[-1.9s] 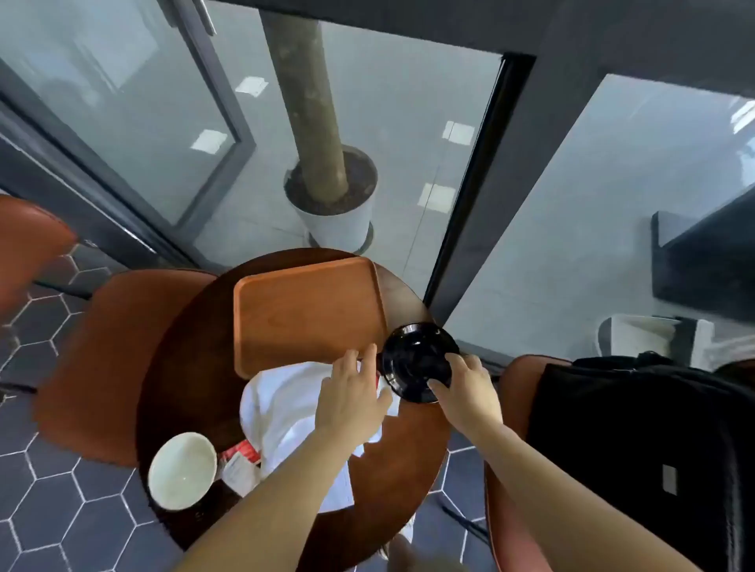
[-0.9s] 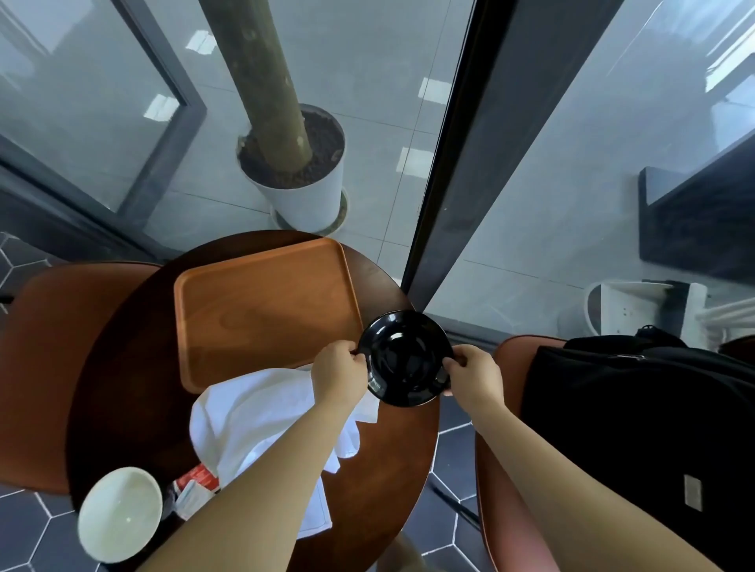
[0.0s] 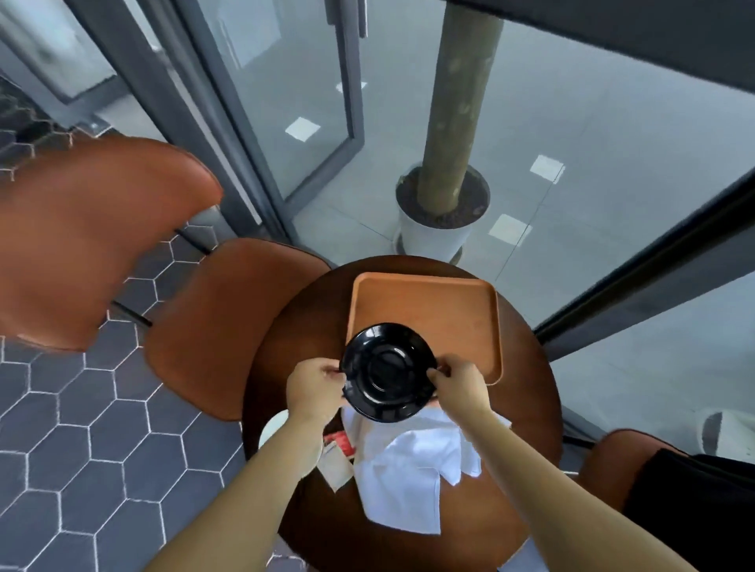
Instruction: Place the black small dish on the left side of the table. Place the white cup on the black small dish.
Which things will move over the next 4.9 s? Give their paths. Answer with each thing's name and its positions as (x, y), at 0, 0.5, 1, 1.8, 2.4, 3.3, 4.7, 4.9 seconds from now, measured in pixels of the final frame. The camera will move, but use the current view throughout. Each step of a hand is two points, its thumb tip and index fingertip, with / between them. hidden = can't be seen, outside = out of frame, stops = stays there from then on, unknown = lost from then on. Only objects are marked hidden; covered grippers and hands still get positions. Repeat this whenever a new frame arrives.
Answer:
black small dish: (388, 372) (307, 349) (298, 338) stops
white cup with black outside: (278, 439) (278, 439) (278, 439) (278, 439) (278, 439) (278, 439) (311, 410) (312, 376)
left hand: (338, 382)/(358, 366) (267, 360)/(266, 350) (261, 348)/(262, 339) (265, 341)/(267, 329) (267, 337)/(268, 324) (279, 404)/(278, 379) stops
right hand: (435, 374)/(429, 371) (349, 346)/(343, 348) (338, 333)/(333, 321) (343, 336)/(336, 336) (342, 339)/(334, 334) (330, 440)/(320, 440) (316, 451)/(320, 462) (315, 412)/(319, 424)

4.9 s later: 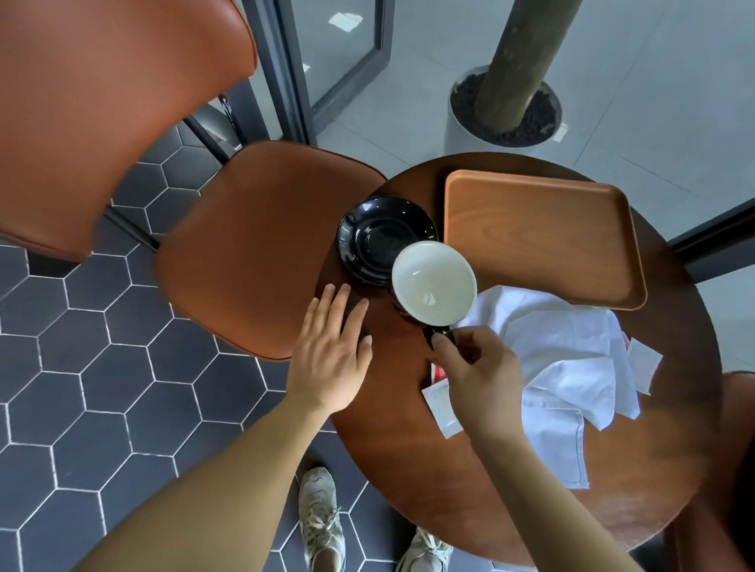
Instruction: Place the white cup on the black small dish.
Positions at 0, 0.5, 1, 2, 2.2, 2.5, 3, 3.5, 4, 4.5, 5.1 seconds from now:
white cup with black outside: (433, 285) (402, 229) (397, 227) stops
left hand: (364, 332)/(358, 301) (363, 333)/(359, 301) (363, 333)/(359, 301) (389, 269)/(378, 266) (382, 268)/(370, 261) (372, 266)/(362, 256) (377, 272)/(366, 261) (373, 272)/(362, 261) (348, 300)/(342, 285) (380, 355)/(365, 319) (415, 358)/(405, 325)
right hand: (437, 335)/(444, 350) (409, 267)/(417, 288) (394, 298)/(406, 283) (382, 344)/(397, 321) (382, 343)/(397, 320) (381, 344)/(395, 320) (382, 343)/(396, 320) (383, 343)/(396, 321) (383, 343)/(396, 320) (423, 343)/(398, 317) (499, 342)/(488, 322)

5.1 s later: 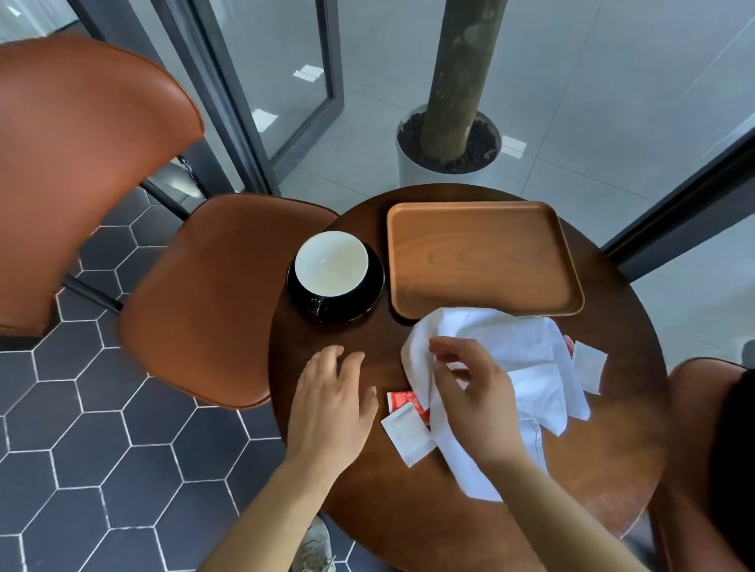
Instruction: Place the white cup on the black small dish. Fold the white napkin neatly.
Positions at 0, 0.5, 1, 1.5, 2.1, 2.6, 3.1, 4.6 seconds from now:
white cloth napkin: (510, 380) (488, 390) (533, 363) (532, 343) (512, 345) (563, 328) (531, 340) (521, 354)
left hand: (370, 389)/(358, 358) (420, 344)/(405, 333) (427, 308)/(431, 300) (399, 294)/(414, 262) (398, 311)/(409, 284) (417, 226)/(425, 186) (460, 350)/(427, 341) (416, 366)/(369, 361)
right hand: (443, 363)/(429, 345) (553, 371)/(564, 369) (636, 363)/(637, 356) (643, 291)/(609, 265) (599, 334)/(604, 331) (678, 339)/(674, 339) (635, 296)/(632, 318) (657, 393)/(666, 384)

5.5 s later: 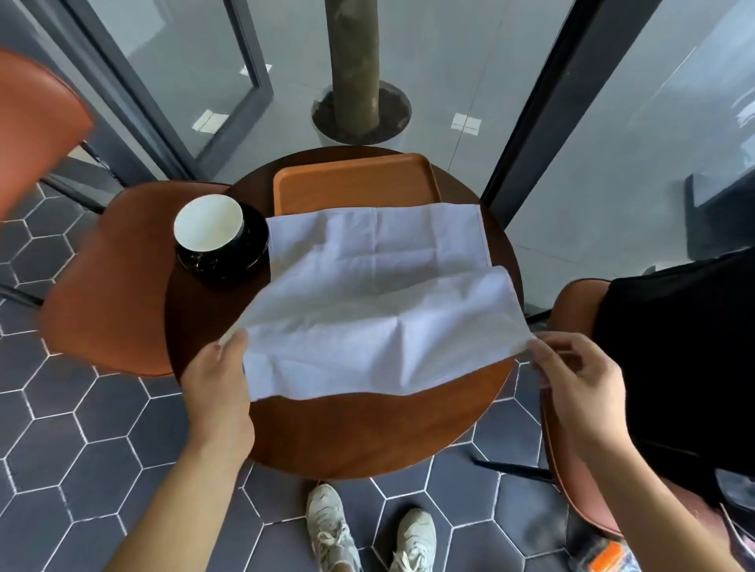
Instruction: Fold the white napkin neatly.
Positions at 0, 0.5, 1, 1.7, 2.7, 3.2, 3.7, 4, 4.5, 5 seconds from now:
white cloth napkin: (377, 303) (383, 328) (382, 331) (390, 347) (372, 310) (376, 299) (380, 289) stops
left hand: (242, 333)/(240, 362) (253, 408)/(253, 393) (264, 447)/(269, 432) (246, 443)/(250, 434) (233, 299)/(242, 298) (242, 268)/(249, 275) (245, 265)/(254, 280) (255, 285)/(241, 282) (275, 335)/(248, 342) (267, 351)/(256, 346)
right hand: (534, 341)/(534, 340) (531, 380)/(536, 372) (539, 395)/(537, 383) (581, 401)/(578, 394) (501, 240)/(496, 233) (471, 214)/(469, 209) (479, 205)/(478, 203) (462, 212)/(462, 202) (419, 299)/(421, 266) (403, 320)/(406, 280)

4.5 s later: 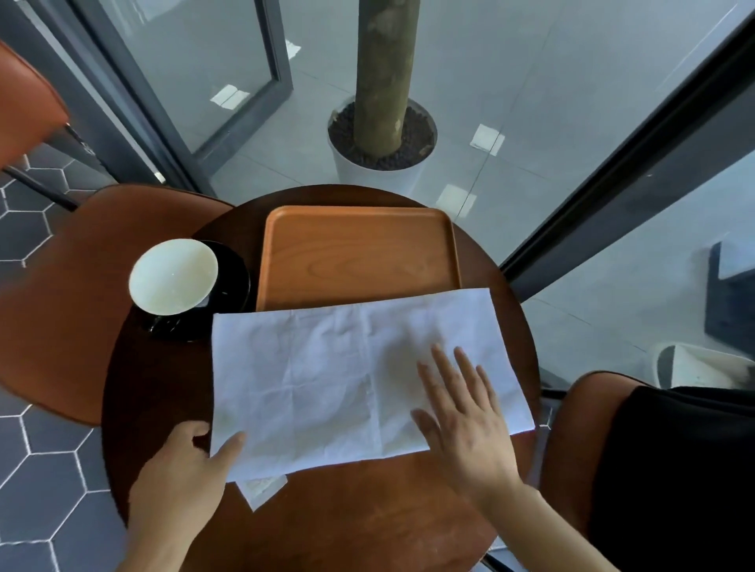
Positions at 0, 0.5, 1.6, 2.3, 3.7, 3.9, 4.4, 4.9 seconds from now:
white cloth napkin: (368, 381) (371, 383) (356, 394) (351, 411) (426, 385) stops
left hand: (237, 426)/(204, 424) (224, 445)/(211, 437) (197, 479)/(199, 474) (220, 468)/(224, 454) (515, 446)/(530, 425) (515, 449)/(525, 434) (400, 422)/(377, 378) (389, 439)/(354, 401)
right hand: (417, 405)/(426, 360) (395, 433)/(405, 378) (479, 452)/(485, 411) (386, 414)/(379, 402) (477, 333)/(475, 342) (469, 327)/(473, 324) (489, 355)/(496, 338) (492, 418)/(502, 408)

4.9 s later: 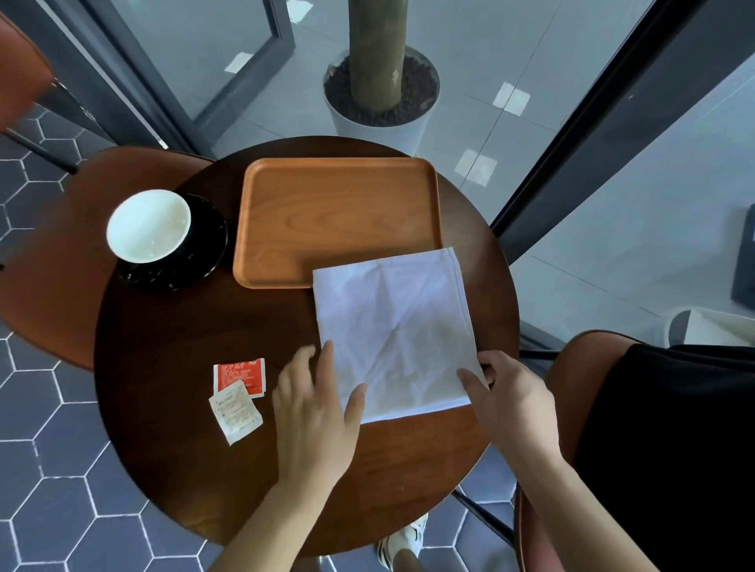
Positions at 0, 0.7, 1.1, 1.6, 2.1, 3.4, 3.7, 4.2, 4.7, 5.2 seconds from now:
white cloth napkin: (395, 334) (393, 339) (394, 342) (389, 355) (379, 373) (365, 353) (379, 351) stops
left hand: (359, 385)/(326, 348) (335, 392)/(327, 375) (338, 402)/(321, 369) (297, 433)/(324, 399) (298, 440)/(309, 427) (299, 347)/(288, 327) (366, 360)/(355, 318) (374, 365)/(350, 316) stops
right hand: (463, 367)/(476, 359) (475, 374)/(468, 376) (469, 393)/(476, 375) (487, 424)/(468, 388) (470, 422)/(458, 406) (430, 308)/(431, 306) (436, 323)/(438, 302) (392, 353)/(408, 306) (392, 356)/(415, 304) (392, 352)/(415, 302)

